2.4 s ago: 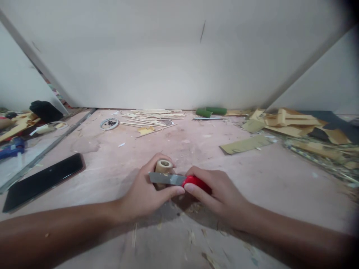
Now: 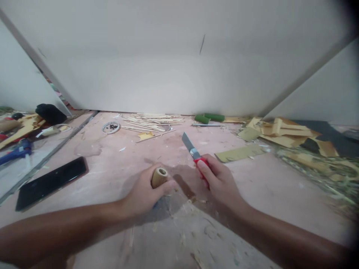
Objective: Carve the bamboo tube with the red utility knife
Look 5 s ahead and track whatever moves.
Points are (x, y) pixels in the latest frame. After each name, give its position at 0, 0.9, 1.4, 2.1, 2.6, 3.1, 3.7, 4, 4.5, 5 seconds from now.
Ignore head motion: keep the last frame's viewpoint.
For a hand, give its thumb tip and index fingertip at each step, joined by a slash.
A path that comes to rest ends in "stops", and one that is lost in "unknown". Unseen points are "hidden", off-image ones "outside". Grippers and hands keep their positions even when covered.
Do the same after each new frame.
red utility knife: (199, 161) (182, 181) (179, 189) (186, 176) (184, 181) (179, 190) (187, 169) (185, 177) (180, 189) (179, 187)
left hand: (177, 180)/(165, 183) (173, 191)/(172, 163) (179, 195)/(174, 169) (178, 188)/(161, 187) (170, 180)/(166, 177) (180, 197)/(171, 182) (180, 183)/(162, 189) (174, 187)/(170, 177) (180, 195)/(169, 184) (177, 191)/(160, 185)
right hand: (196, 160)/(198, 171) (182, 186)/(183, 185) (177, 195)/(179, 196) (184, 176)/(187, 183) (182, 185)/(184, 188) (177, 194)/(184, 199) (186, 171)/(190, 183) (184, 181)/(184, 184) (179, 191)/(184, 197) (177, 188)/(181, 195)

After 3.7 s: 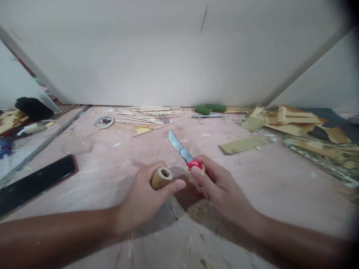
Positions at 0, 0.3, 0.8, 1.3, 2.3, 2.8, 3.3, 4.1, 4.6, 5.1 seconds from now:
short tan bamboo tube: (160, 179) (160, 174) (162, 173) (156, 171) (160, 181) (157, 176) (158, 176) (171, 186) (170, 185) (167, 180)
red utility knife: (192, 163) (189, 172) (184, 185) (183, 183) (183, 181) (188, 172) (192, 175) (199, 181) (201, 183) (203, 171)
left hand: (185, 179)/(164, 186) (178, 183)/(172, 173) (185, 193)/(172, 180) (181, 188)/(161, 182) (181, 180)/(176, 182) (177, 177)/(169, 180) (174, 180)/(169, 178) (178, 195)/(179, 189) (178, 194)/(181, 187) (176, 189)/(180, 176)
right hand: (191, 164)/(196, 179) (189, 176)/(189, 180) (183, 188)/(189, 195) (181, 185)/(185, 192) (181, 184)/(184, 191) (186, 174)/(191, 186) (190, 178)/(191, 185) (185, 185)/(193, 187) (187, 186)/(200, 192) (188, 173)/(189, 174)

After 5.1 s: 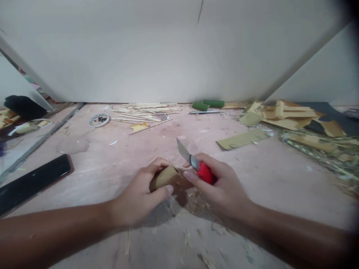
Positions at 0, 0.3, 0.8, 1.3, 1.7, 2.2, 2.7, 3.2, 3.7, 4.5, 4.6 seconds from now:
red utility knife: (200, 167) (194, 174) (189, 181) (184, 184) (184, 185) (184, 186) stops
left hand: (173, 186)/(177, 173) (174, 184)/(169, 183) (175, 186)/(173, 183) (177, 192)/(174, 185) (180, 192)/(175, 185) (179, 192)/(175, 185) (179, 194)/(175, 187) stops
right hand: (185, 170)/(187, 171) (184, 179)/(190, 184) (185, 189)/(187, 190) (182, 193)/(185, 194) (182, 192)/(185, 194) (184, 193)/(183, 193) (186, 195)/(184, 193) (186, 195)/(187, 195) stops

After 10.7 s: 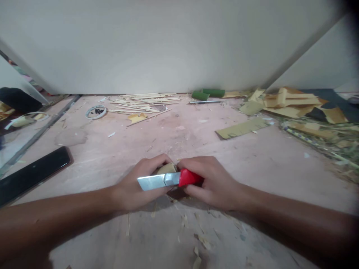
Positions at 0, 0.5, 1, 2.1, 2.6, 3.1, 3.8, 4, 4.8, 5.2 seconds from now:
short tan bamboo tube: (165, 170) (158, 163) (159, 163) (154, 158) (149, 158) (149, 158) (149, 162) (149, 163) (154, 158) (151, 158)
red utility knife: (181, 178) (181, 180) (175, 177) (176, 173) (177, 166) (177, 169) (182, 157) (179, 163) (176, 171) (177, 170)
left hand: (179, 184)/(174, 177) (175, 174)/(166, 164) (177, 186)/(168, 166) (181, 181)/(163, 166) (176, 169)/(159, 165) (177, 173)/(159, 164) (172, 164)/(158, 170) (173, 172)/(160, 159) (177, 176)/(162, 165) (176, 176)/(157, 167)
right hand: (185, 184)/(189, 183) (184, 185)/(183, 182) (175, 185)/(182, 182) (176, 181)/(179, 179) (175, 173)/(179, 170) (175, 177)/(181, 177) (178, 162)/(182, 165) (176, 171)/(182, 173) (174, 178)/(176, 176) (174, 176)/(177, 172)

